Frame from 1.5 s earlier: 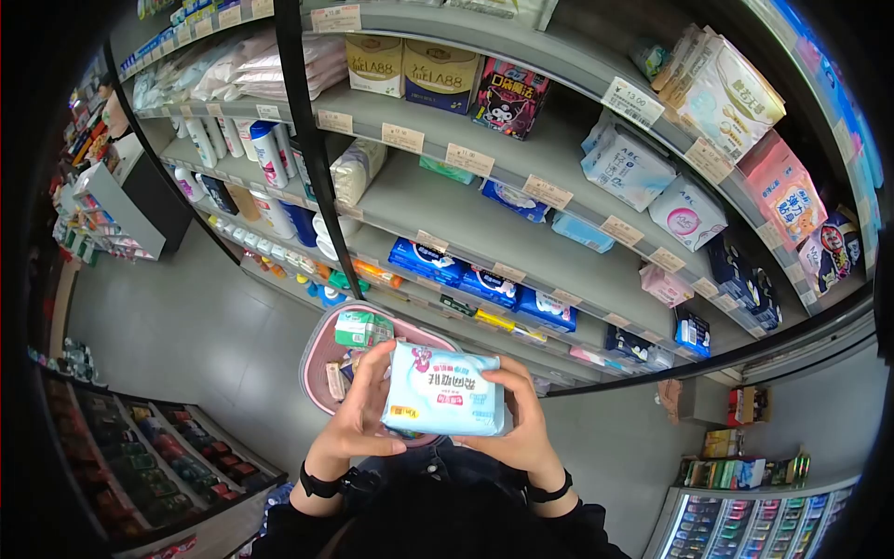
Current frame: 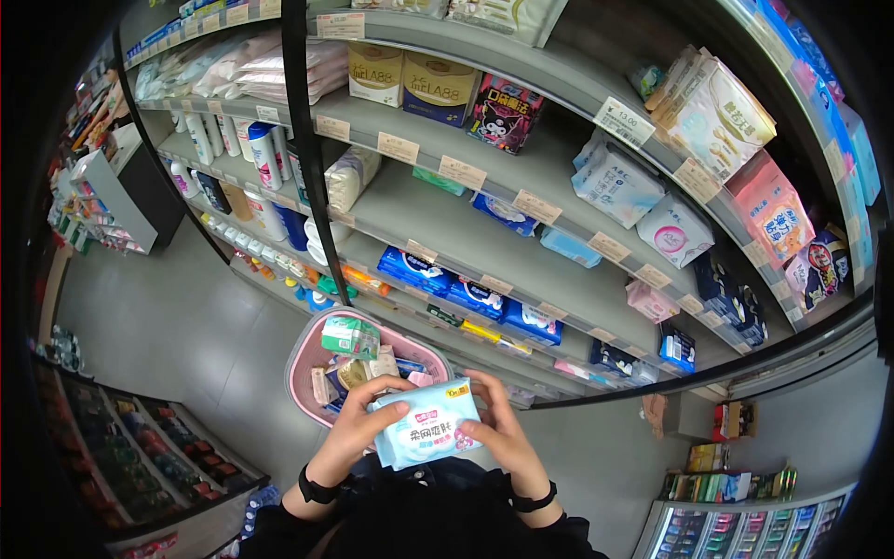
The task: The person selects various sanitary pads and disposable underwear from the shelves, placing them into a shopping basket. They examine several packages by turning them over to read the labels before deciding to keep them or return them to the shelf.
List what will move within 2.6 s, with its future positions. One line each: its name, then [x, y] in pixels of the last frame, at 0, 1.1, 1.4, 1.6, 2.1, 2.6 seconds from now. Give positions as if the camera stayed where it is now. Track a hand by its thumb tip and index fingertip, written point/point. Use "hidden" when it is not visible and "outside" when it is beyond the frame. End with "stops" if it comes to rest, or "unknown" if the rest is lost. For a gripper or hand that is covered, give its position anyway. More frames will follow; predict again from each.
light blue sanitary pad pack: [426, 423] [565, 265] [561, 261] [561, 260] [563, 271] [563, 271]
left hand: [409, 408]/[415, 392] [365, 423]/[367, 406] [365, 420]/[368, 405] [367, 418]/[369, 405] [345, 395]/[344, 379] [364, 357]/[332, 333]
right hand: [461, 422]/[470, 380] [562, 281]/[592, 261] [559, 276]/[589, 256] [557, 274]/[588, 255] [565, 310]/[584, 299] [563, 312]/[588, 301]

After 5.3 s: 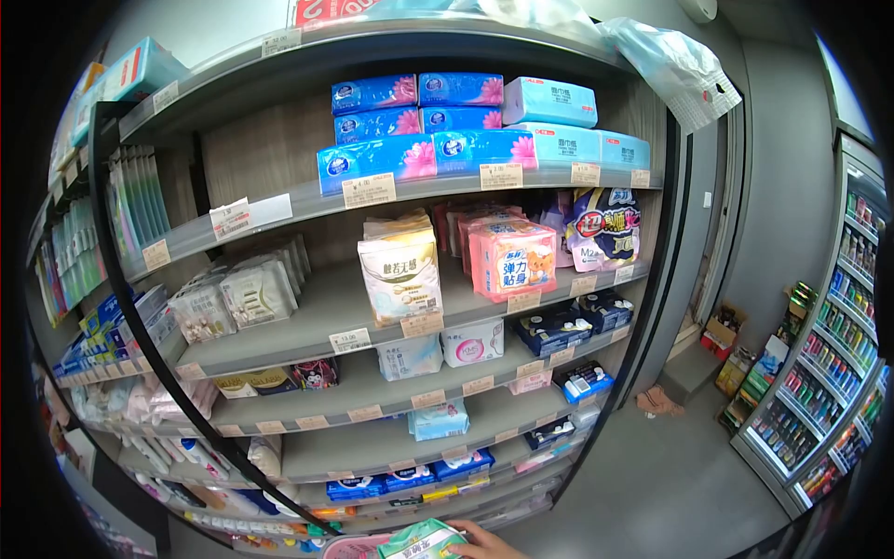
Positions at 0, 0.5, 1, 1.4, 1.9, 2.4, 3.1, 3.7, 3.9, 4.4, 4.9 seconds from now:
green sanitary pad pack: hidden [437, 543] [430, 549] [412, 553] [411, 558] outside outside outside outside outside [323, 442]

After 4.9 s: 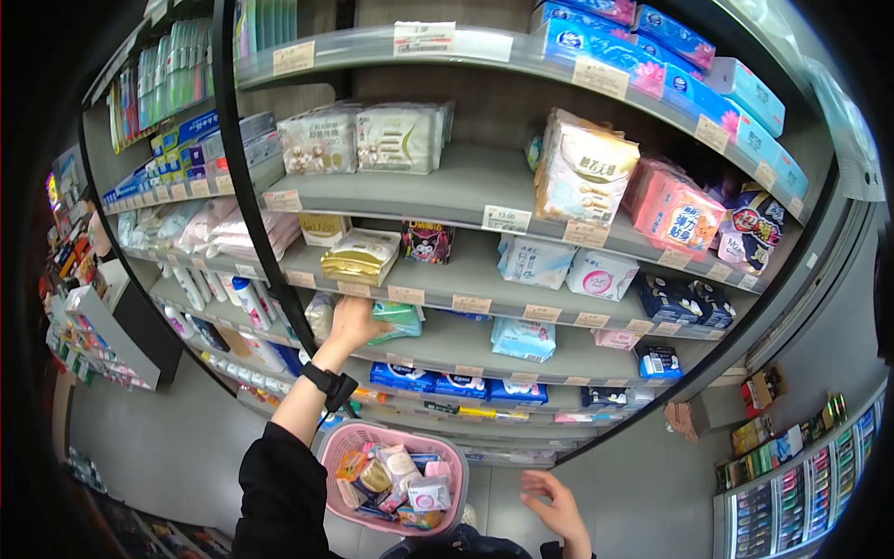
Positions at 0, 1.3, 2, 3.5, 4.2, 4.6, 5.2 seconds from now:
gold and navy sanitary pad pack: [360, 257] [360, 234] [375, 234] stops
left hand: [387, 328]/[377, 289] [346, 249]/[339, 222] [342, 236]/[352, 210] [359, 261]/[358, 219] [404, 500]/[398, 494] [427, 516]/[419, 499] [428, 515]/[408, 497]
right hand: [522, 499]/[527, 474] [522, 486]/[525, 466] [519, 491]/[522, 473] [518, 496]/[520, 476] [514, 498]/[515, 489] [520, 504]/[521, 494] [520, 504]/[522, 493]

